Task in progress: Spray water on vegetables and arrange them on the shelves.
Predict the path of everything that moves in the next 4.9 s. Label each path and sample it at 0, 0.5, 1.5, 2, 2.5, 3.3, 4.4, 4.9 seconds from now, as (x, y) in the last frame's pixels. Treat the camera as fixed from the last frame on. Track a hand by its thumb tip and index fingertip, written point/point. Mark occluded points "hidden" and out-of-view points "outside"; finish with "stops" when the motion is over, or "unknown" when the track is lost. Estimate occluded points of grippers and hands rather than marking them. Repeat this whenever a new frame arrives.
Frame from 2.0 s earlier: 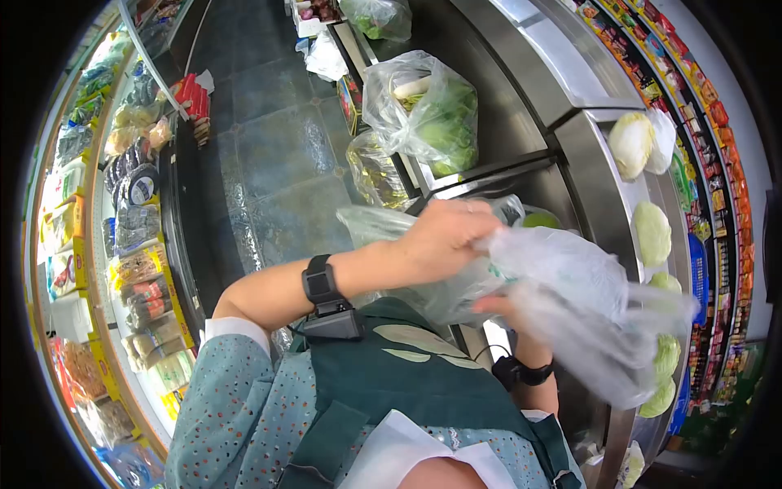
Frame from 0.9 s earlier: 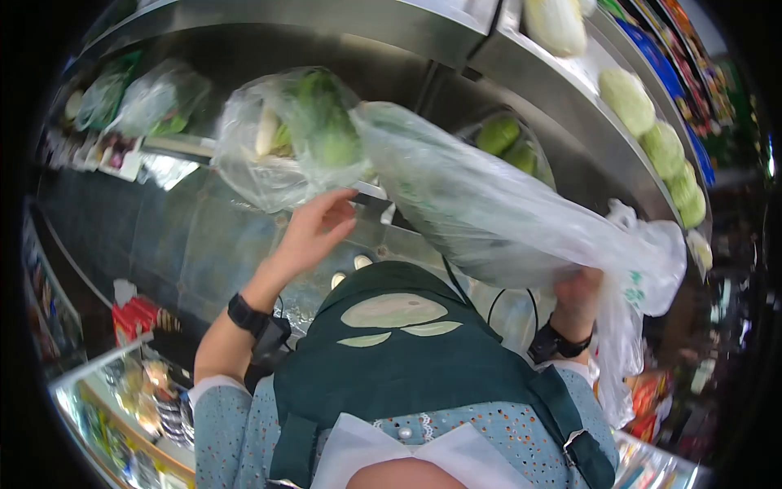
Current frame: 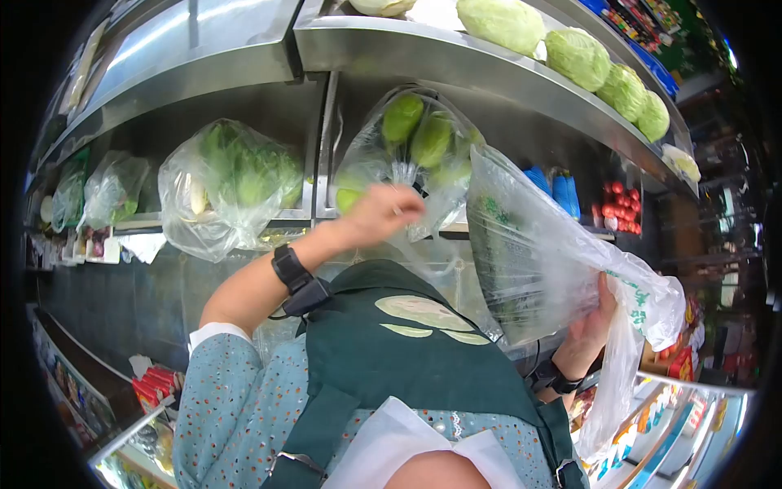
clear plastic bag of dark green vegetables: (544, 263) (515, 205) (463, 212) (480, 149) (447, 147) (430, 150) hidden hidden
clear plastic bag of green eggplants: (409, 153) (369, 188) (359, 156) (381, 143) (403, 129) (430, 133) (525, 172) (555, 170)
left hand: (416, 230)/(421, 204) (367, 133)/(374, 145) (337, 108)/(397, 82) (329, 104)/(405, 67) (352, 83)/(393, 50) (372, 87)/(390, 89) (398, 141)/(413, 156) (529, 143)/(513, 133)
right hand: (604, 277)/(602, 257) (623, 237)/(633, 209) (520, 156)/(515, 149) (538, 117)/(543, 107) (443, 121)/(437, 103) (447, 150)/(449, 138) (557, 169)/(555, 163) (687, 171)/(683, 146)

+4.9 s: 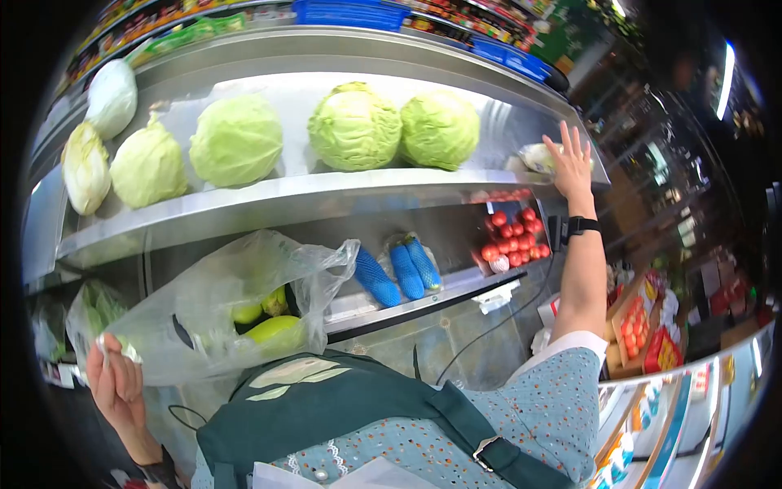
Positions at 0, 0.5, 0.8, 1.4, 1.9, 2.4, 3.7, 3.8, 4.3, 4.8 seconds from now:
clear plastic bag of green eggplants: (238, 312) (197, 332) (155, 363) (157, 352) (213, 343) (172, 327) (172, 338) (175, 337) (216, 322) (212, 323)
wrapped pack of baby cabbage: (546, 158) (569, 119) (245, 294) (165, 333) (174, 333) stops
left hand: (100, 357)/(112, 336) (109, 387)/(105, 318) (117, 430)/(98, 316) (120, 435)/(98, 339) (94, 375)/(100, 369) (197, 384)/(187, 314) (206, 365)/(195, 356) (205, 366)/(196, 355) (176, 347)/(183, 352) (181, 338)/(192, 362)
right hand: (565, 166)/(546, 136) (579, 138)/(607, 105) (292, 335)/(312, 227) (159, 333)/(166, 319) (368, 323)/(370, 304) (191, 402)/(184, 385) (192, 321)/(183, 316) (199, 329)/(195, 325) (270, 298)/(286, 302) (241, 274)/(259, 298)

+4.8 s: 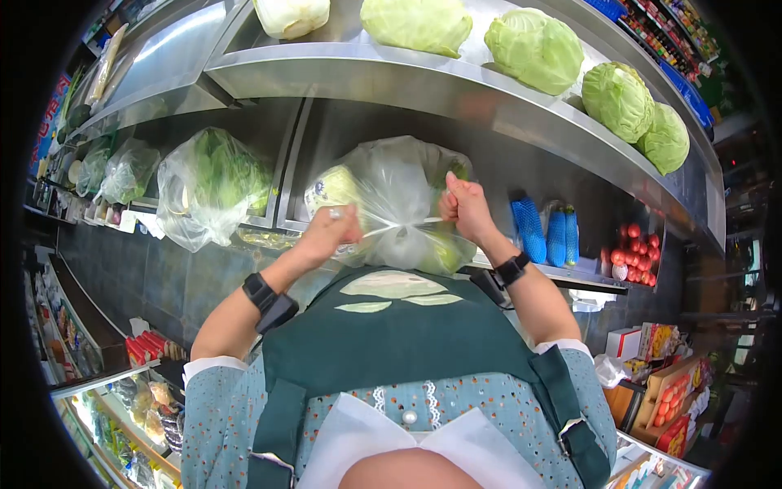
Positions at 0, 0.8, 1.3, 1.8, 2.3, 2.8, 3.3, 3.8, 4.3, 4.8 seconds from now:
large pale round cabbage: (415, 21) (415, 21) (415, 21) (415, 21) (415, 21) (415, 21) (410, 22) (361, 14) (368, 15) (368, 15)
smooth light green round cabbage: (534, 50) (534, 50) (534, 50) (534, 50) (534, 50) (534, 50) (534, 50) (534, 50) (529, 46) outside
left hand: (351, 207)/(347, 239) (424, 223)/(425, 224) (423, 215)/(424, 220) (415, 217)/(424, 214) (416, 214)/(416, 207) (382, 244)/(400, 237) (291, 69)/(286, 20) (297, 17)/outside (297, 18)/outside (295, 21)/outside
right hand: (451, 169)/(459, 200) (437, 208)/(440, 236) (432, 228)/(450, 227) (422, 212)/(415, 206) (422, 212)/(416, 213) (419, 209)/(419, 202) (380, 40)/outside (346, 33)/outside (513, 54)/outside outside

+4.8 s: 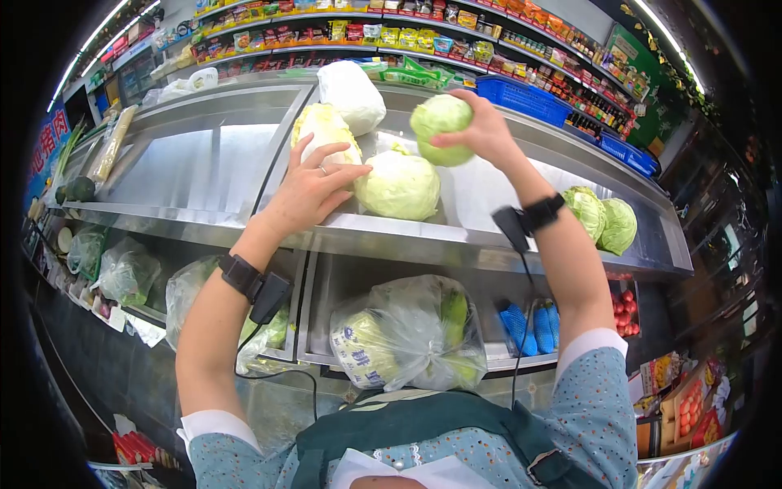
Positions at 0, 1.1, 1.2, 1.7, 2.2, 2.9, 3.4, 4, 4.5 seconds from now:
smooth light green round cabbage: (442, 130) (393, 129) stops
wrinkled green round cabbage: (584, 214) (575, 216) (574, 215) (481, 171) (457, 163) (474, 177) (481, 194) stops
small green round cabbage: (617, 226) (617, 226) (617, 226) (617, 226) (617, 226) (617, 226) (617, 226) (608, 221) (568, 165)
right hand: (436, 139)/(452, 92) (557, 221)/(581, 165) (559, 227)/(583, 174) (474, 182)/(486, 131) (448, 154)/(467, 123) (480, 190)/(507, 147) (503, 241)/(519, 193) (597, 224)/(627, 201) (568, 167)/(585, 135)

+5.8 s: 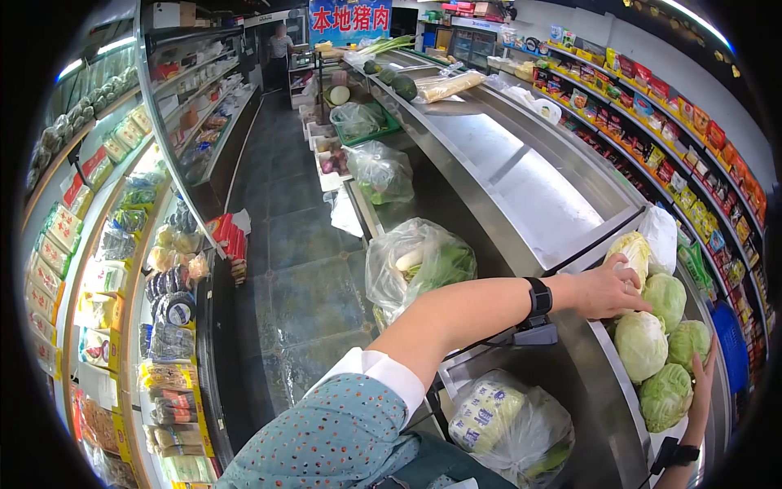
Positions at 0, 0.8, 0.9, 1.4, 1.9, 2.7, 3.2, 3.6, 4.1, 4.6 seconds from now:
teal spray bottle with gray handle: hidden hidden hidden hidden hidden hidden (472, 434) (480, 434) (428, 467) outside
left hand: (622, 312)/(645, 309) (621, 307)/(648, 306) (620, 307)/(648, 307) (616, 307)/(648, 308) (422, 442)/(443, 426) outside outside outside/(319, 481) outside (330, 468)/(338, 455)
right hand: (699, 352)/(713, 329) (694, 409)/(719, 388) (688, 417)/(712, 398) (662, 421)/(692, 403) (652, 436)/(688, 417) outside/(395, 485) (452, 457)/(458, 460) (487, 434)/(489, 436) (445, 475)/(446, 473) outside

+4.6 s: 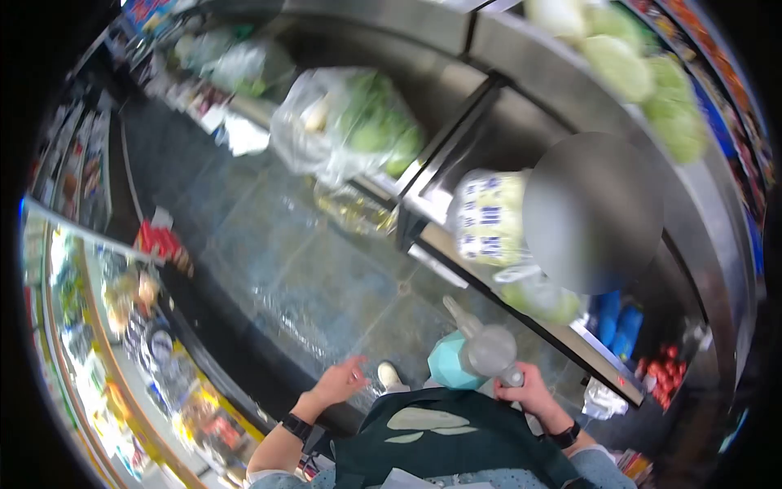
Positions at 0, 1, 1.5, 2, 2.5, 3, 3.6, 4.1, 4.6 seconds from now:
teal spray bottle with gray handle: (464, 358) (733, 141) (664, 21) outside outside outside (707, 73) (715, 101) (749, 155)
left hand: (370, 382)/(367, 362) (454, 5)/outside outside outside outside outside outside stops

